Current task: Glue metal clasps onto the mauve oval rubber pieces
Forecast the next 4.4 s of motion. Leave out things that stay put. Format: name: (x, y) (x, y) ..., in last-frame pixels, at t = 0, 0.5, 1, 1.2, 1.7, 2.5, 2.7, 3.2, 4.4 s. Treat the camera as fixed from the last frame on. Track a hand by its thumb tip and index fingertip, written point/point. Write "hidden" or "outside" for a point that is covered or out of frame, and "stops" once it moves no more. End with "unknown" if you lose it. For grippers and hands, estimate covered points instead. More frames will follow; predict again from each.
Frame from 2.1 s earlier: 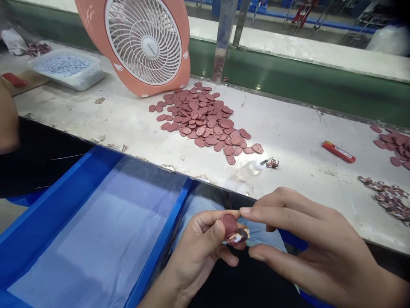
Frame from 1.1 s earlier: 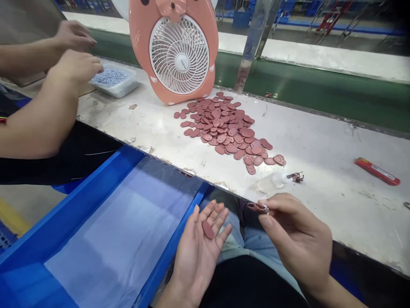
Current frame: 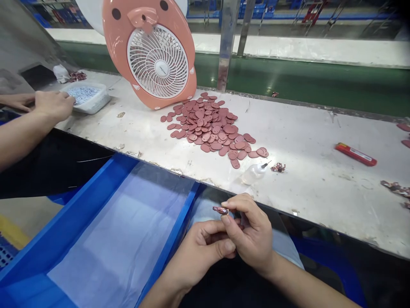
mauve oval rubber piece: (216, 223) (219, 228) (223, 231) (224, 233) (225, 231) (227, 231) (228, 233) (230, 232) (220, 227)
small metal clasp: (222, 210) (239, 205) (242, 225) (238, 228) (234, 229) (234, 234) (235, 239) (237, 241) (224, 233)
left hand: (240, 241)/(245, 231) (217, 229)/(219, 216) (218, 231)/(223, 219) (218, 230)/(225, 220) (221, 228)/(226, 218) (225, 230)/(227, 220) (227, 232)/(227, 222) (229, 230)/(229, 221) (216, 230)/(221, 216)
right hand: (225, 216)/(223, 209) (241, 209)/(238, 205) (241, 231)/(238, 226) (243, 234)/(236, 231) (244, 233)/(233, 231) (245, 235)/(235, 235) (247, 236)/(234, 234) (247, 235)/(234, 232) (235, 234)/(223, 223)

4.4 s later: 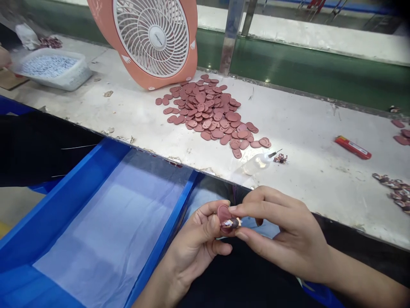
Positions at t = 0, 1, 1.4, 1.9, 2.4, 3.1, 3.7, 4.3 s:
mauve oval rubber piece: (225, 217) (180, 182) hidden hidden hidden hidden hidden hidden
small metal clasp: (231, 223) (172, 187) hidden hidden hidden hidden hidden hidden
small metal clasp: hidden hidden hidden hidden hidden (228, 66) (269, 85) (303, 130)
left hand: (222, 221)/(225, 206) (174, 185)/(175, 187) (182, 169)/(180, 168) (176, 167)/(173, 168) (229, 148)/(234, 137) (227, 140)/(229, 122) (213, 151)/(217, 145) (213, 184)/(222, 183)
right hand: (242, 225)/(231, 213) (209, 217)/(200, 215) (243, 207)/(236, 205) (279, 185)/(276, 179) (268, 134)/(276, 137) (224, 68)/(225, 63) (263, 84)/(265, 81) (293, 172)/(287, 168)

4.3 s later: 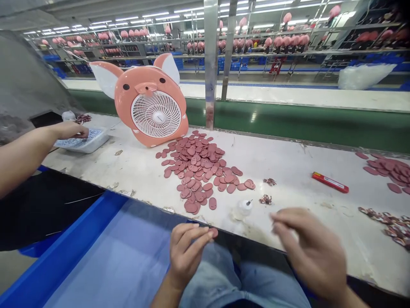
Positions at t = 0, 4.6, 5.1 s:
mauve oval rubber piece: (213, 232) (218, 260) hidden
clear glue bottle with needle tip: (242, 209) (292, 284) (249, 204)
left hand: (206, 235)/(214, 235) (216, 269)/(212, 247) unknown
right hand: (271, 221)/(266, 216) (298, 297)/(279, 255) (243, 215)/(242, 200)

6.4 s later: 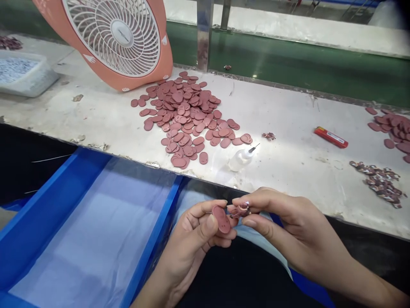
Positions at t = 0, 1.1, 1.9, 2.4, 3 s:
mauve oval rubber piece: (221, 219) (219, 219) (219, 239) (215, 231) (214, 216)
small metal clasp: (241, 210) (228, 221) (243, 269) (240, 256) (225, 220)
left hand: (217, 215)/(226, 207) (217, 214)/(223, 208) (220, 247)/(223, 223) (217, 244)/(220, 217) (210, 216)/(219, 202)
right hand: (244, 217)/(233, 209) (236, 222)/(225, 227) (245, 256)/(224, 249) (244, 243)/(223, 234) (237, 226)/(221, 207)

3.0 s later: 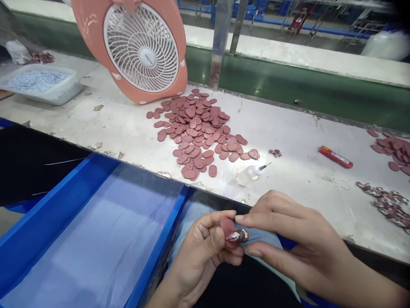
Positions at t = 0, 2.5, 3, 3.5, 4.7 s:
mauve oval rubber piece: (229, 231) (171, 191) hidden hidden hidden
small metal clasp: (238, 236) (163, 194) hidden hidden hidden
small metal clasp: hidden hidden hidden (265, 170) (275, 173)
clear glue bottle with needle tip: (248, 175) (248, 175) (248, 175) (248, 175) (286, 197)
left hand: (226, 231)/(232, 216) (171, 190)/(169, 188) (183, 185)/(181, 183) (179, 181)/(177, 181) (243, 209)/(239, 210)

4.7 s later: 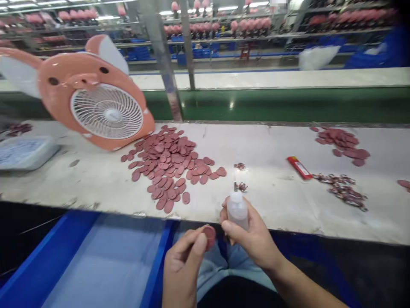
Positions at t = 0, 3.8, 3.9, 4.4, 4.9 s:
mauve oval rubber piece: (208, 237) (192, 257) (192, 257) (172, 248) (181, 243)
small metal clasp: (242, 187) (242, 187) (242, 187) (242, 187) (239, 197)
clear glue bottle with needle tip: (237, 214) (267, 272) (259, 270) (215, 196) (210, 191)
left hand: (204, 236)/(206, 237) (188, 268)/(193, 242) (188, 263)/(194, 241) (170, 247)/(170, 232) (179, 237)/(178, 230)
right hand: (220, 222)/(223, 209) (261, 280)/(250, 244) (248, 286)/(240, 246) (208, 203)/(209, 183) (237, 217)/(238, 195)

